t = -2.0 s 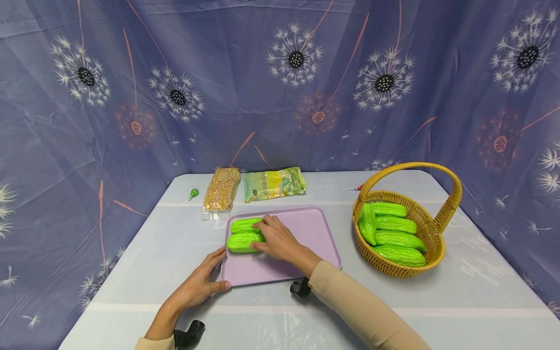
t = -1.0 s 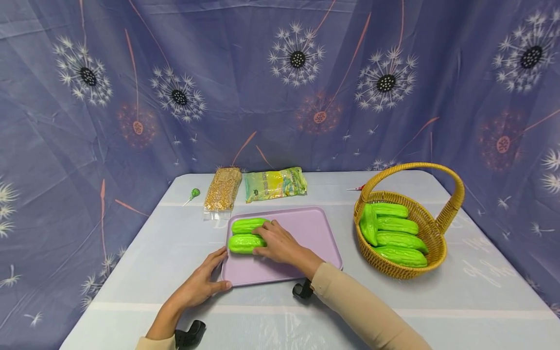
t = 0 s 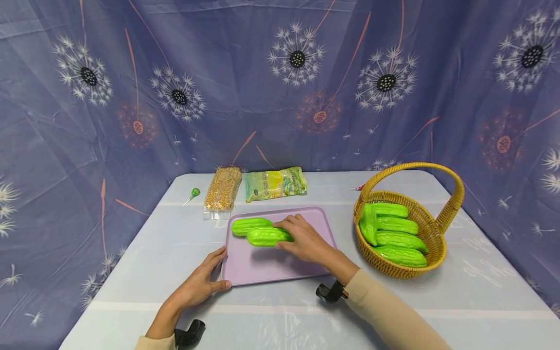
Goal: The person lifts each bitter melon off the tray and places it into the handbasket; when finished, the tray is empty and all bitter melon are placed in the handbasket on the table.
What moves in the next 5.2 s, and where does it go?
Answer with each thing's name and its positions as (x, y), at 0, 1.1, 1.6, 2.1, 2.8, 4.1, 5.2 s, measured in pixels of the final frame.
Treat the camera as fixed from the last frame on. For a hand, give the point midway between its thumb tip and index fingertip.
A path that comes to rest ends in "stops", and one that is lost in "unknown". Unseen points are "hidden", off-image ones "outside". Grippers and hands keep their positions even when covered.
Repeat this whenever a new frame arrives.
green bitter melon: (270, 236) (321, 229) (350, 225) (376, 219) (394, 214) (394, 206) (395, 207)
right hand: (273, 238) (327, 232) (357, 228) (384, 222) (403, 213) (402, 206) (400, 205)

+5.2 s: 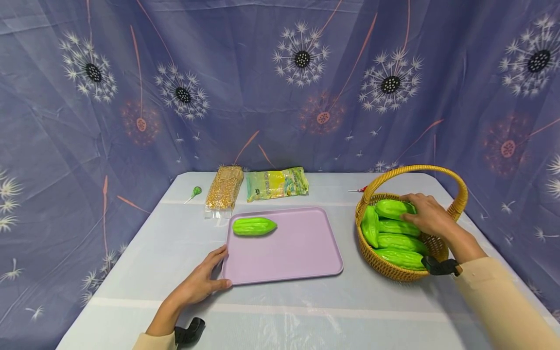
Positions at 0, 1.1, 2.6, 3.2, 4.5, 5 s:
right hand: (402, 208) (401, 208) (385, 214) (358, 224) (296, 229) (283, 231)

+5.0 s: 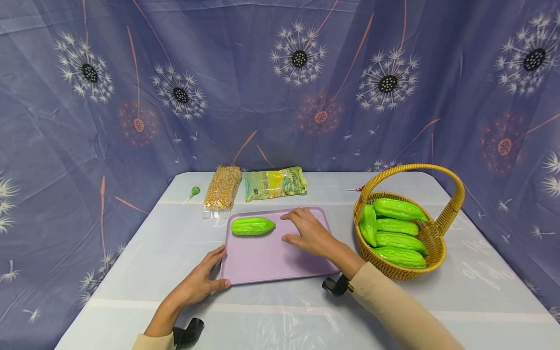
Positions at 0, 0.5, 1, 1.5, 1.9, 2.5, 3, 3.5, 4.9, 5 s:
green bitter melon: (253, 227) (253, 227) (252, 226) (252, 227) (252, 226) (252, 226) (254, 222) (266, 216) (337, 218) (344, 219)
right hand: (281, 230) (270, 231) (262, 228) (257, 225) (254, 225) (257, 226) (261, 221) (275, 215) (351, 219) (357, 220)

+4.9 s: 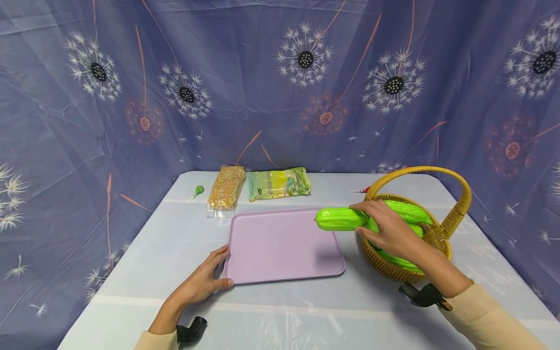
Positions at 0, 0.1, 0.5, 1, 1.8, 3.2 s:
green bitter melon: (342, 219) (349, 220) (374, 221) (399, 223) (405, 226) (404, 227)
right hand: (356, 221) (362, 222) (388, 225) (413, 227) (422, 229) (410, 229)

